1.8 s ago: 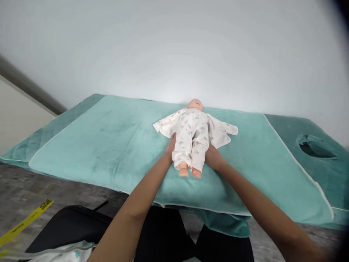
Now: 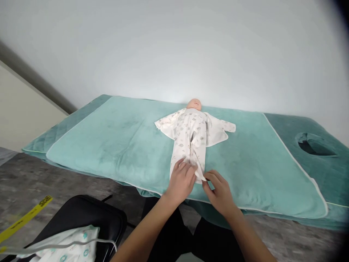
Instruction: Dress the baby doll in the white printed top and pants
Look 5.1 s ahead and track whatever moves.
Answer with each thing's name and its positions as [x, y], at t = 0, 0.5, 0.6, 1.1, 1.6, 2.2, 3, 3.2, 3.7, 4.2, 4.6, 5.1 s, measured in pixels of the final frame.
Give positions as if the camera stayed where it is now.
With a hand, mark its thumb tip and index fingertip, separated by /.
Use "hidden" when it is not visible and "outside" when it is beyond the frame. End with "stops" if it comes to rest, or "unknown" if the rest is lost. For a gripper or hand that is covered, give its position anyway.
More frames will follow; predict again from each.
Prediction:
white printed baby top: [194, 121] [194, 121] [194, 121] [194, 121] [193, 123] [190, 125] stops
white printed baby pants: [190, 146] [190, 164] stops
left hand: [192, 174]/[198, 172] [171, 150]/[173, 142] [175, 143]/[178, 136] [182, 144]/[185, 141] [165, 132]/[161, 127] [161, 127]/[162, 130] [189, 114]/[186, 112] [186, 114]/[186, 110] [190, 109]/[191, 112] [194, 108]/[195, 110] stops
right hand: [204, 183]/[200, 182] [208, 151]/[202, 146] [202, 147]/[198, 143] [208, 149]/[204, 147] [220, 135]/[221, 136] [192, 145]/[191, 146] [194, 116]/[196, 116] [194, 114]/[195, 117] [196, 109]/[197, 113] [196, 108]/[196, 111] [196, 108]/[196, 110] [194, 109]/[193, 111]

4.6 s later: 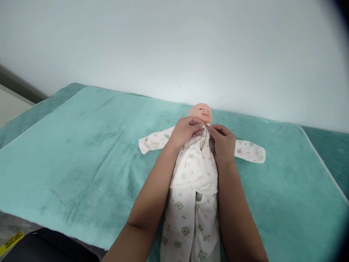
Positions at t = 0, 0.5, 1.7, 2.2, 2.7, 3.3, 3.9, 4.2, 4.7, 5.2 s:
left hand: [205, 124]/[204, 126] [206, 122]/[203, 129] [201, 126]/[203, 122] [200, 145]/[200, 146] [208, 139]/[208, 142] [205, 142]/[206, 146] [200, 142]/[200, 149] [201, 141]/[203, 141] [200, 148]/[199, 149] [193, 165]/[198, 162]
right hand: [209, 126]/[208, 127] [204, 129]/[203, 129] [204, 129]/[204, 126] [206, 147]/[206, 148] [211, 140]/[210, 143] [204, 144]/[209, 141] [204, 144]/[208, 141] [205, 143]/[210, 139] [203, 149]/[209, 151] [207, 161]/[205, 162]

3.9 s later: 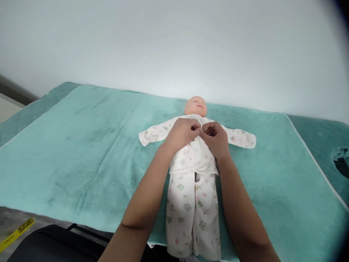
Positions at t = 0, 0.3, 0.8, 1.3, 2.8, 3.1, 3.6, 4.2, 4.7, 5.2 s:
left hand: [196, 130]/[197, 136] [197, 129]/[198, 129] [196, 135]/[195, 136] [191, 150]/[195, 148] [200, 144]/[201, 143] [200, 146]/[201, 146] [196, 148]/[198, 146] [194, 147]/[196, 146] [194, 143]/[198, 140] [195, 144]/[199, 145]
right hand: [199, 132]/[203, 129] [200, 130]/[205, 128] [199, 136]/[204, 138] [203, 148]/[202, 149] [202, 149]/[203, 146] [198, 150]/[203, 146] [199, 151]/[203, 145] [199, 150]/[202, 146] [200, 147]/[202, 144] [199, 146]/[202, 144]

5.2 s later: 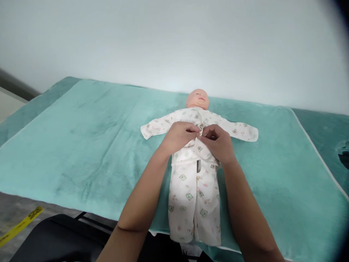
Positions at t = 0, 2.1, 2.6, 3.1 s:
white printed baby top: [196, 138] [198, 136] [202, 143] [203, 147]
left hand: [197, 135]/[201, 136] [138, 121]/[139, 120] [192, 161]/[193, 152] [185, 183]/[188, 177]
right hand: [200, 137]/[204, 135] [257, 126]/[255, 129] [208, 161]/[205, 156] [210, 180]/[207, 177]

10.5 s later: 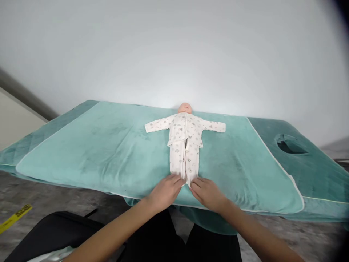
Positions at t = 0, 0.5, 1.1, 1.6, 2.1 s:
left hand: [183, 186]/[187, 185] [183, 158]/[186, 151] [162, 140]/[166, 138] [154, 130]/[152, 123] unknown
right hand: [191, 190]/[193, 192] [186, 161]/[180, 155] [198, 144]/[196, 142] [214, 133]/[220, 127] [244, 152]/[248, 145]

